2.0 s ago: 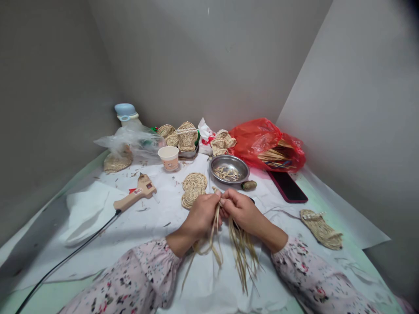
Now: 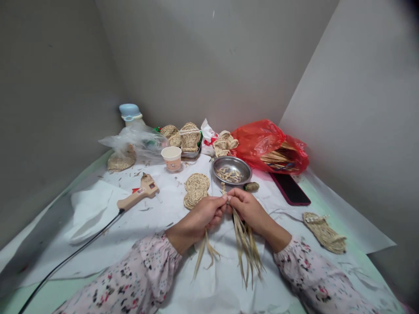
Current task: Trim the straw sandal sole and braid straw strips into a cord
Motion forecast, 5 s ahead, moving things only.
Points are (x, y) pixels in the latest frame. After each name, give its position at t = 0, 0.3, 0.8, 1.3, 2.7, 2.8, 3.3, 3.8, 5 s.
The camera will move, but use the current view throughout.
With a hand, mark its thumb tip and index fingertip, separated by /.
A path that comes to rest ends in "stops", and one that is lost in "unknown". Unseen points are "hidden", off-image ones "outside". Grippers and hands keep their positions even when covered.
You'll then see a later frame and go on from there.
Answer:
braided bunch of straw strips: (231, 212) (227, 210) (226, 210) (219, 207) (232, 215) (232, 216) (230, 219) (221, 213) (222, 214)
left hand: (229, 197)/(223, 209) (226, 195)/(219, 207) (224, 195)/(220, 208) (223, 193)/(218, 205) (241, 200)/(228, 216) (241, 201)/(228, 217) (234, 213)/(226, 219) (228, 200)/(223, 209) (224, 202)/(221, 211)
right hand: (226, 198)/(225, 202) (227, 195)/(224, 200) (228, 194)/(230, 205) (223, 202)/(223, 212) (232, 189)/(231, 201) (232, 190)/(231, 201) (231, 194)/(230, 205) (228, 193)/(224, 203) (227, 199)/(225, 204)

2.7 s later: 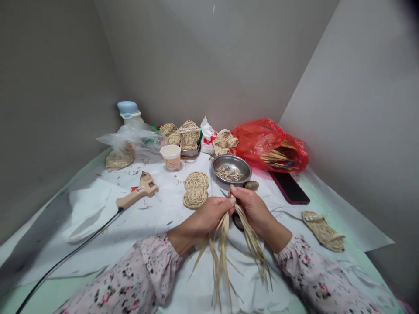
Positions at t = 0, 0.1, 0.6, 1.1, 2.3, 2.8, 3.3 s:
braided bunch of straw strips: (232, 214) (232, 215) (230, 218) (221, 212) (222, 213) (221, 213) (223, 210)
left hand: (241, 199)/(228, 215) (241, 200)/(228, 216) (234, 212)/(226, 218) (228, 199)/(223, 208) (224, 201)/(221, 209) (224, 200)/(223, 209) (223, 197)/(223, 206)
right hand: (232, 188)/(231, 199) (232, 188)/(231, 199) (231, 193)/(230, 203) (228, 192)/(224, 201) (227, 197)/(225, 203) stops

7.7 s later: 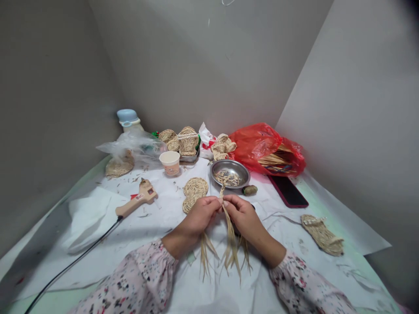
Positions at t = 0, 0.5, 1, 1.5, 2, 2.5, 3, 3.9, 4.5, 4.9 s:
braided bunch of straw strips: (225, 215) (225, 215) (224, 214) (216, 207) (216, 210) (228, 223) (232, 225) (223, 219) stops
left hand: (225, 200)/(219, 211) (222, 201)/(218, 213) (222, 200)/(220, 213) (220, 198)/(210, 209) (221, 196)/(218, 208) (232, 203)/(226, 218) (240, 210)/(233, 225) (228, 199)/(229, 212) (225, 207)/(223, 213) (227, 208)/(227, 214)
right hand: (225, 203)/(219, 203) (228, 200)/(229, 211) (227, 204)/(223, 213) (221, 215)/(219, 216) (218, 220)/(213, 218) (231, 194)/(229, 203) (231, 196)/(228, 205) (224, 205)/(219, 203) (224, 205)/(223, 205) (225, 206)/(219, 207)

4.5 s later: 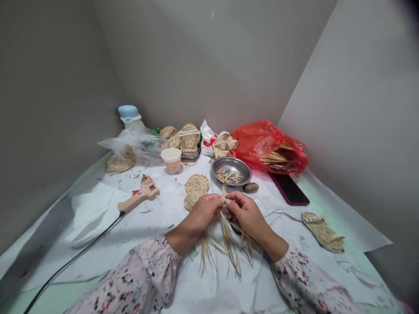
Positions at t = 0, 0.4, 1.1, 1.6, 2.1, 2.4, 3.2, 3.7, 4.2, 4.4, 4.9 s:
braided bunch of straw strips: (223, 213) (223, 212) (223, 211) (224, 210) (228, 208) (229, 207) (234, 208) (234, 211) stops
left hand: (227, 203)/(224, 209) (229, 204)/(229, 210) (224, 199)/(225, 209) (222, 197)/(221, 206) (229, 202)/(226, 216) (232, 209)/(226, 222) (235, 212)/(235, 226) (221, 192)/(221, 199) (225, 200)/(226, 210) (226, 199)/(226, 210) (227, 192)/(231, 211)
right hand: (225, 201)/(225, 202) (226, 202)/(221, 204) (229, 199)/(227, 204) (229, 199)/(228, 205) (230, 197)/(228, 200) (232, 196)/(229, 199) (235, 191)/(234, 197) (232, 192)/(233, 199) (229, 196)/(228, 201) (229, 196)/(230, 204) (229, 197)/(230, 204)

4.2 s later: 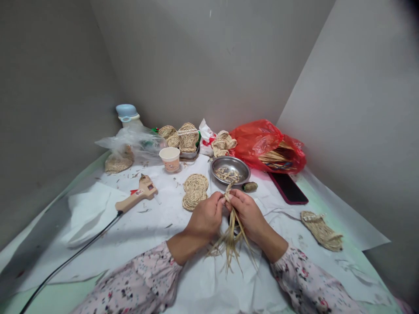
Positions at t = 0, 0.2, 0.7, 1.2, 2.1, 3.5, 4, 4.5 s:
braided bunch of straw strips: (231, 213) (231, 213) (231, 211) (230, 212) (227, 211) (217, 206) (232, 218) (237, 224)
left hand: (224, 200)/(225, 209) (225, 199)/(225, 210) (225, 192)/(230, 210) (230, 198)/(229, 213) (226, 198)/(220, 210) (222, 193)/(215, 206) (235, 201)/(226, 215) (245, 217)/(232, 229)
right hand: (227, 196)/(227, 201) (227, 195)/(229, 204) (228, 197)/(229, 204) (226, 200)/(229, 208) (225, 198)/(221, 201) (219, 217)/(219, 220) (236, 188)/(234, 197) (232, 192)/(232, 205)

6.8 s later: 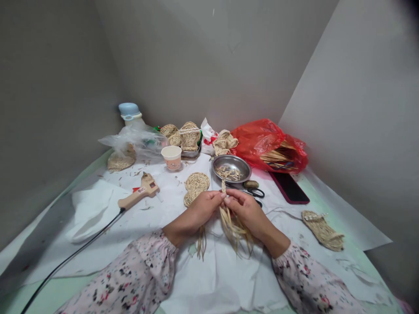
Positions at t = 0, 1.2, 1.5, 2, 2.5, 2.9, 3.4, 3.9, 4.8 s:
braided bunch of straw strips: (225, 211) (224, 211) (225, 211) (226, 212) (224, 211) (224, 210) (224, 210) (224, 209) (233, 202)
left hand: (231, 195)/(233, 204) (231, 198)/(227, 210) (234, 201)/(232, 215) (234, 200)/(233, 216) (230, 201)/(226, 212) (225, 203)/(225, 211) (224, 202)/(223, 209) (225, 199)/(223, 204) (232, 207)/(233, 212)
right hand: (224, 200)/(220, 196) (226, 205)/(218, 200) (227, 208)/(217, 198) (229, 214)/(217, 201) (226, 201)/(223, 203) (224, 200)/(225, 203) (227, 201)/(228, 204) (229, 199)/(229, 203) (232, 191)/(233, 195)

